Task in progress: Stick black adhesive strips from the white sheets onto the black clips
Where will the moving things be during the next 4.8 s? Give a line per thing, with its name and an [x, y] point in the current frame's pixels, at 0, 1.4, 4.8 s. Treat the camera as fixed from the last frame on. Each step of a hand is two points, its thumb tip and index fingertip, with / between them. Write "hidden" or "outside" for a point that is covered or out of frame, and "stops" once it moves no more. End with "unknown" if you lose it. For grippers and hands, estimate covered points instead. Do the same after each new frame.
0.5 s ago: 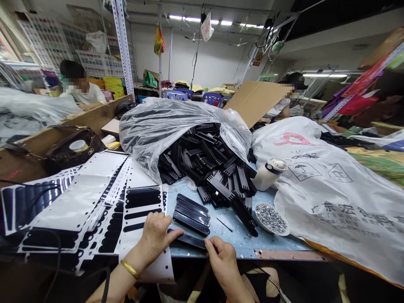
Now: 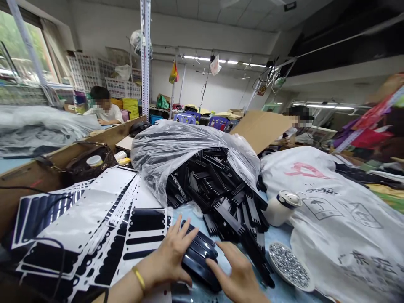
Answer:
batch of black clips with glossy strips: [201, 255] [191, 259] hidden
black clip stack with glossy strip: [194, 269] [185, 276] hidden
left hand: [195, 297]/[199, 230] [179, 265]/[184, 260] unknown
right hand: [211, 260]/[212, 248] [189, 253]/[204, 252] [260, 299]/[252, 298]

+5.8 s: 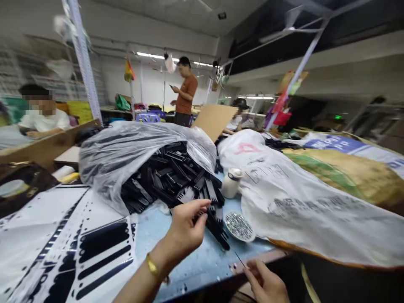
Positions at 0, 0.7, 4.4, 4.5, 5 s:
thin black stick tool: [241, 261] [230, 245] [218, 245] stops
left hand: [207, 219]/[214, 210] [185, 222]/[194, 208] [128, 255]/[133, 248] [141, 276]/[145, 262] [149, 277]/[147, 270]
right hand: [245, 273]/[247, 276] [234, 252]/[232, 256] unknown

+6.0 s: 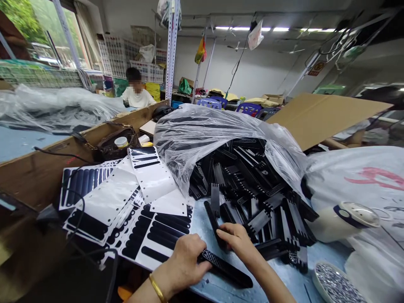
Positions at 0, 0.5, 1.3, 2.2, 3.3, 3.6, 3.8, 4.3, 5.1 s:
stack of black clips: [224, 268] [220, 267] [219, 268] [221, 271] [224, 272] [222, 273] [222, 273] [220, 273] [221, 249]
stack of black clips: [215, 225] [223, 240] [226, 260] [227, 262] [227, 262] [225, 261] [225, 261] [226, 262] [226, 242]
stack of black clips: hidden [232, 224] [232, 224] [231, 232] [234, 237] [219, 245] [223, 246] [228, 252] [225, 234]
stack of black clips: [278, 258] [278, 258] [278, 258] [278, 258] [278, 258] [278, 258] [278, 258] [278, 258] [303, 277]
left hand: [206, 264]/[203, 259] [207, 263]/[204, 258] [203, 260]/[204, 239] [206, 262]/[209, 238] [205, 262]/[209, 232] [203, 263]/[206, 231] [203, 263]/[207, 229] [205, 269]/[214, 232] [207, 243]/[211, 222]
right hand: [217, 230]/[221, 240] [230, 253]/[224, 234] [231, 260]/[221, 258] [241, 250]/[242, 252] [234, 246]/[227, 244] [224, 250]/[216, 240] [224, 247]/[215, 239] outside/[245, 268] [268, 261]/[283, 283]

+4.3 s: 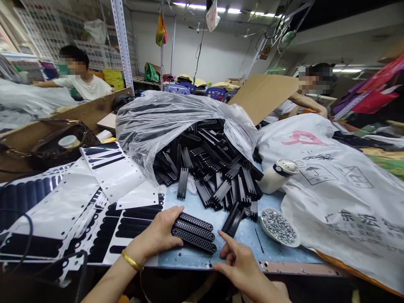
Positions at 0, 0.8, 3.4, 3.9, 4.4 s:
stack of black clips: [193, 242] [191, 222] hidden hidden [194, 228]
stack of black clips: [194, 231] [191, 214] hidden hidden [194, 220]
stack of black clips: [196, 222] [192, 208] hidden hidden [193, 214]
stack of black clips: [182, 183] [182, 183] hidden hidden [192, 250]
left hand: [178, 243]/[185, 209] [178, 221]/[179, 202] [181, 245]/[181, 226] unknown
right hand: [218, 261]/[213, 231] [230, 219]/[241, 231] unknown

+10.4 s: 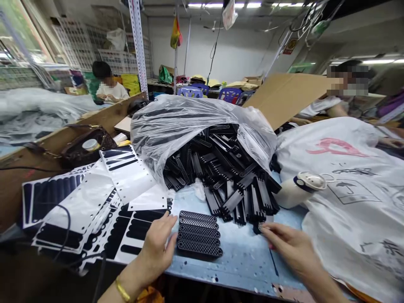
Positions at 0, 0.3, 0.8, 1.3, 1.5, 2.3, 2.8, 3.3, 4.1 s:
left hand: [172, 231]/[180, 217] [183, 226]/[194, 217] [184, 224]/[193, 219] [192, 217]/[197, 218] [190, 215]/[197, 219] [175, 227]/[192, 215] stops

